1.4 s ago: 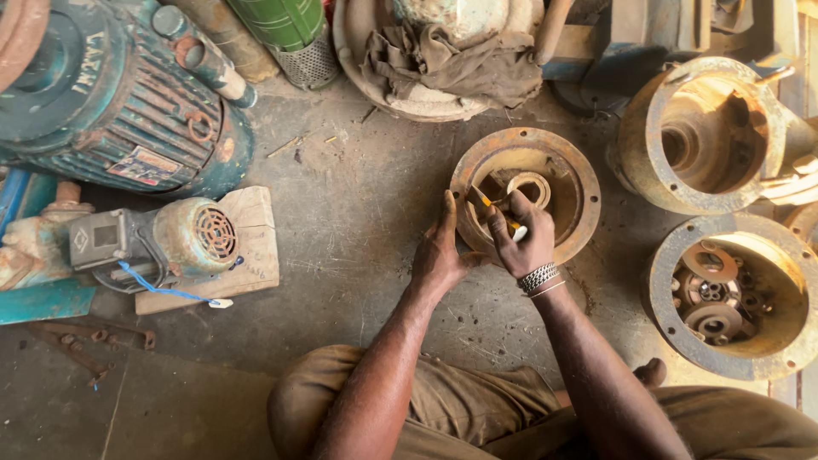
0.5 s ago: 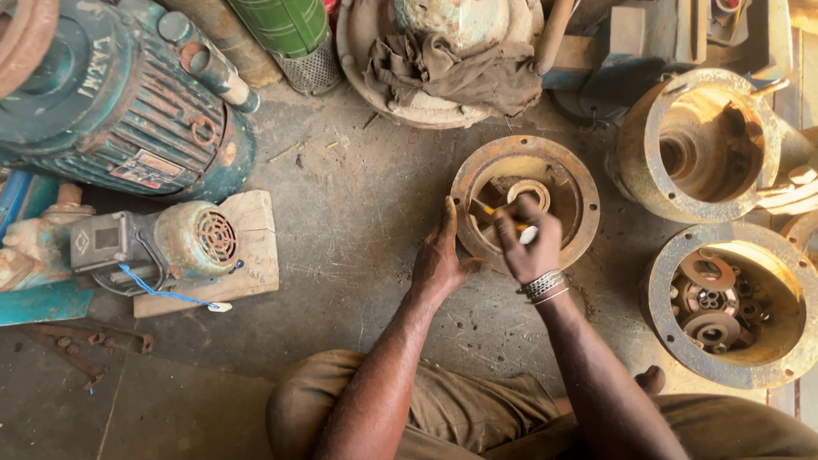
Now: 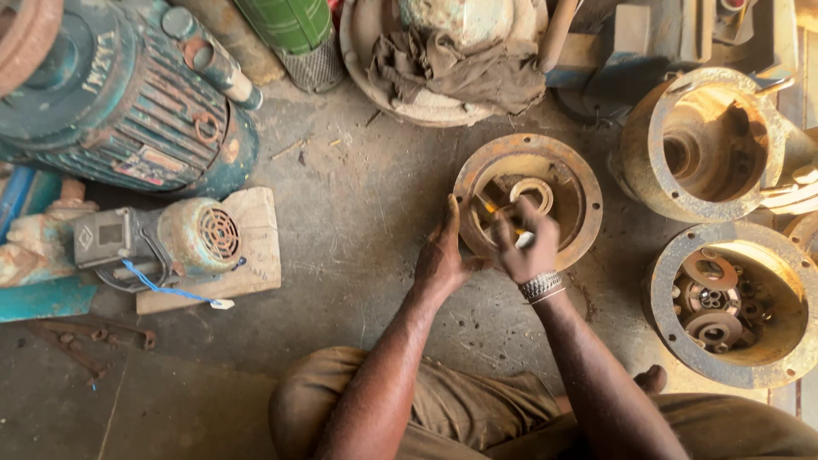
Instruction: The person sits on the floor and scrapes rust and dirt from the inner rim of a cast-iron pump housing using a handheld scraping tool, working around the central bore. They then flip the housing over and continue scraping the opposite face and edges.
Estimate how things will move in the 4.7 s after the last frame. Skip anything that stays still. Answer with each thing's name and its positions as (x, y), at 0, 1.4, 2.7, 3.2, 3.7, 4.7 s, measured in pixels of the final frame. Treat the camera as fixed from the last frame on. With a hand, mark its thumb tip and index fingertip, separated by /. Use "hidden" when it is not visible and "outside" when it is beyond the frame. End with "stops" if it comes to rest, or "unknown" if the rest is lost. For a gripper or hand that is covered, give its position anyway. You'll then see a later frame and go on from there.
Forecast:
yellow-handled scraper: (498, 215) (519, 205) (506, 214) (502, 214) (525, 205) (504, 218)
left hand: (495, 267)/(447, 195) (496, 266)/(447, 193) (496, 265)/(449, 194) (494, 263)/(447, 193) (493, 262)/(447, 194) (476, 252)/(441, 191)
right hand: (504, 216)/(510, 218) (528, 200)/(529, 211) (506, 209)/(505, 217) (505, 211)/(510, 213) (525, 204)/(527, 206) (504, 219)/(508, 224)

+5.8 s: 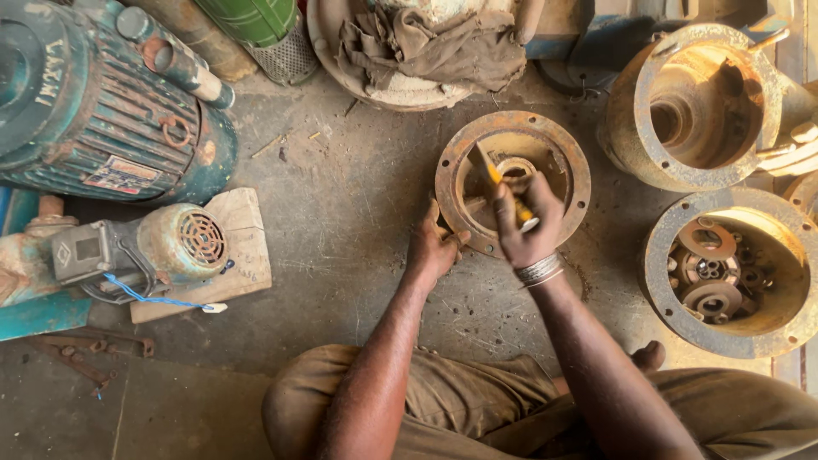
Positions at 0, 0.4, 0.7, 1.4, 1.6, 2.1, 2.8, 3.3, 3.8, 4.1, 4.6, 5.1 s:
yellow-handled scraper: (502, 185) (481, 197) (483, 199) (492, 188) (490, 195) (478, 201) (496, 187) (489, 195) (485, 196) (485, 198) (482, 201) (496, 188)
left hand: (468, 234)/(433, 199) (467, 231)/(446, 191) (464, 236)/(432, 198) (467, 235)/(430, 196) (467, 231)/(426, 190) (464, 231)/(426, 191) (460, 226)/(426, 185) (483, 251)/(426, 183) stops
right hand: (507, 185)/(508, 194) (483, 199)/(488, 206) (483, 196)/(490, 203) (492, 191)/(498, 197) (487, 195)/(493, 203) (480, 205)/(488, 203) (495, 189)/(500, 188) (486, 190)/(493, 200) (483, 196)/(492, 202) (483, 197)/(487, 202) (482, 201)/(489, 203) (501, 188)/(502, 192)

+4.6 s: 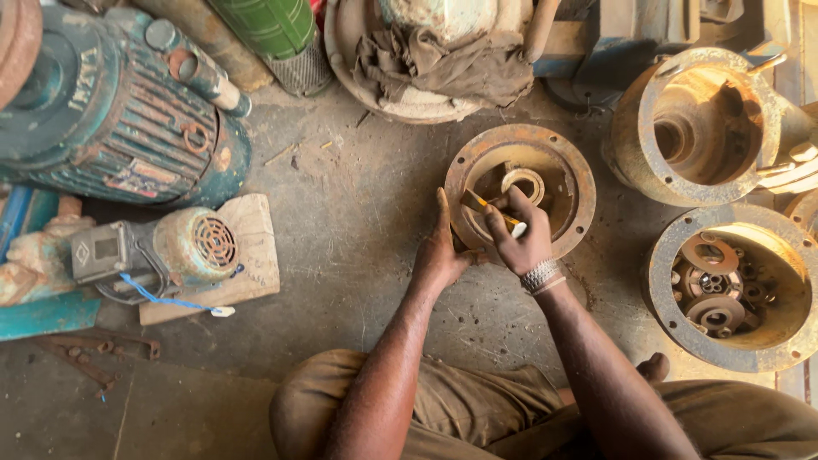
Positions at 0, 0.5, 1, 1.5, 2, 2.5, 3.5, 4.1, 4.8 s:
yellow-handled scraper: (492, 210) (506, 197) (510, 197) (498, 209) (490, 210) (511, 196) (494, 208) (500, 203) (509, 193)
left hand: (489, 258)/(436, 188) (490, 257)/(435, 190) (488, 256)/(435, 189) (490, 257)/(435, 189) (489, 256)/(435, 191) (472, 242)/(437, 195) (465, 236)/(440, 194) stops
right hand: (492, 210)/(499, 212) (511, 197)/(512, 202) (510, 196)/(515, 203) (493, 207)/(500, 214) (490, 212)/(499, 215) (509, 197)/(515, 202) (490, 210)/(499, 214) (499, 201)/(502, 210) (507, 196)/(512, 200)

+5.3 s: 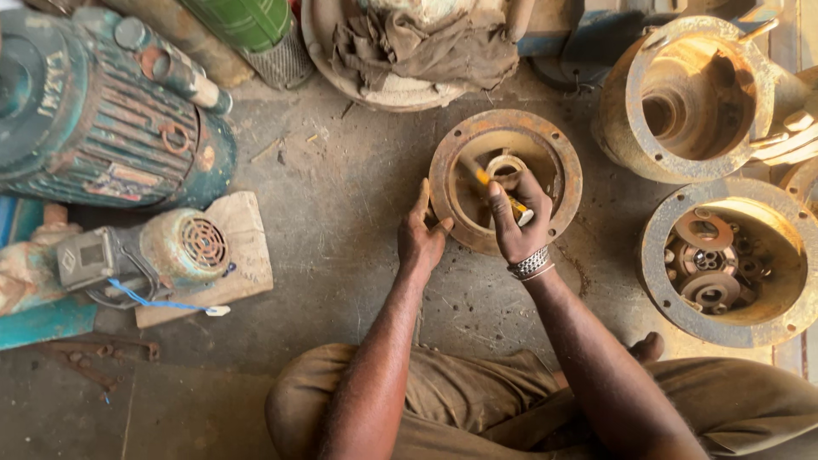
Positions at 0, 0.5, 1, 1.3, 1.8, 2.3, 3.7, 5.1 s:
yellow-handled scraper: (492, 185) (487, 192) (478, 196) (480, 194) (490, 182) (492, 180) stops
left hand: (452, 221)/(423, 180) (449, 222)/(423, 184) (453, 217)/(415, 175) (450, 214)/(424, 183) (450, 219)/(422, 189) (450, 215)/(422, 184) (471, 235)/(422, 183) (469, 223)/(425, 172)
right hand: (491, 186)/(493, 191) (485, 188)/(486, 200) (477, 194)/(485, 197) (478, 190)/(487, 195) (493, 186)/(495, 187) stops

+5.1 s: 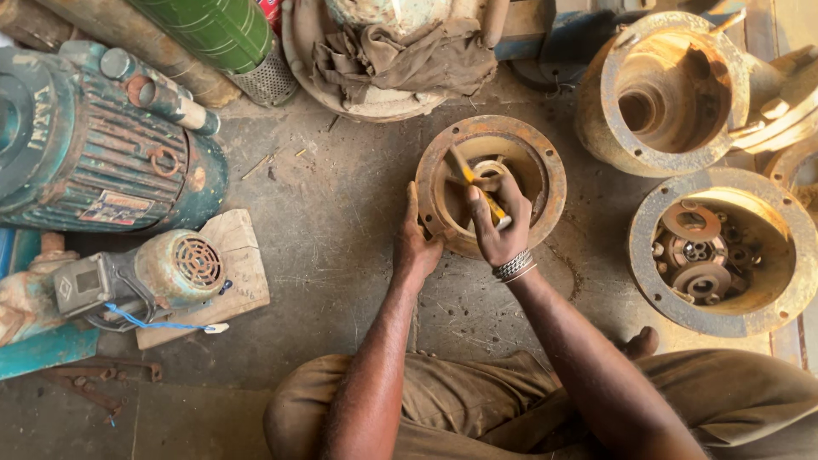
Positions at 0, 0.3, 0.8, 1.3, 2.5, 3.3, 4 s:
yellow-handled scraper: (476, 184) (478, 180) (474, 186) (460, 191) (460, 194) (465, 189) (465, 180)
left hand: (455, 229)/(408, 181) (454, 232)/(407, 184) (455, 233)/(404, 183) (453, 231)/(402, 179) (442, 228)/(400, 188) (460, 253)/(398, 195) (453, 243)/(400, 184)
right hand: (474, 189)/(477, 191) (479, 186)/(484, 187) (469, 186)/(474, 194) (457, 191)/(465, 197) (456, 196)/(461, 195) (459, 193)/(465, 197) (459, 190)/(472, 191)

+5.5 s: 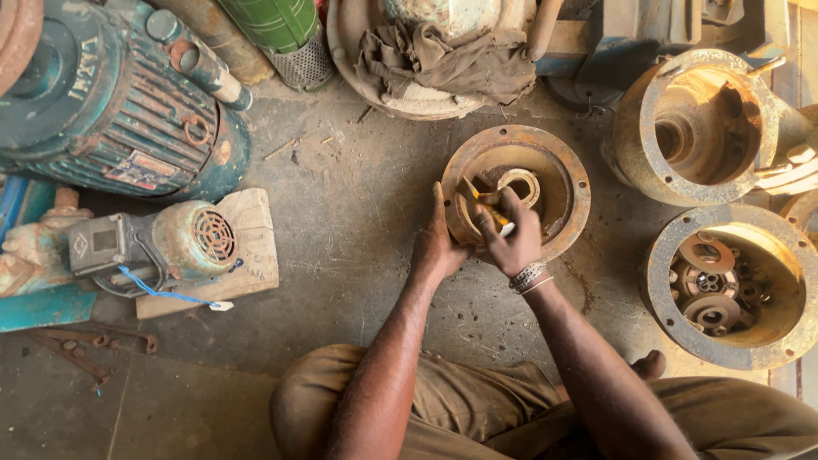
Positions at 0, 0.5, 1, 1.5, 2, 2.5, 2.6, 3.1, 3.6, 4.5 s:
yellow-handled scraper: (483, 203) (483, 202) (498, 198) (508, 188) (506, 191) (504, 198) (515, 185) (512, 190) (493, 201) (498, 196)
right hand: (479, 209)/(485, 207) (480, 208)/(486, 204) (495, 201)/(498, 199) (509, 191)/(510, 192) (506, 193)/(507, 191) (500, 196)/(503, 203) (518, 191)/(521, 194) (510, 190)/(514, 193) (490, 202)/(496, 204) (495, 198)/(497, 203)

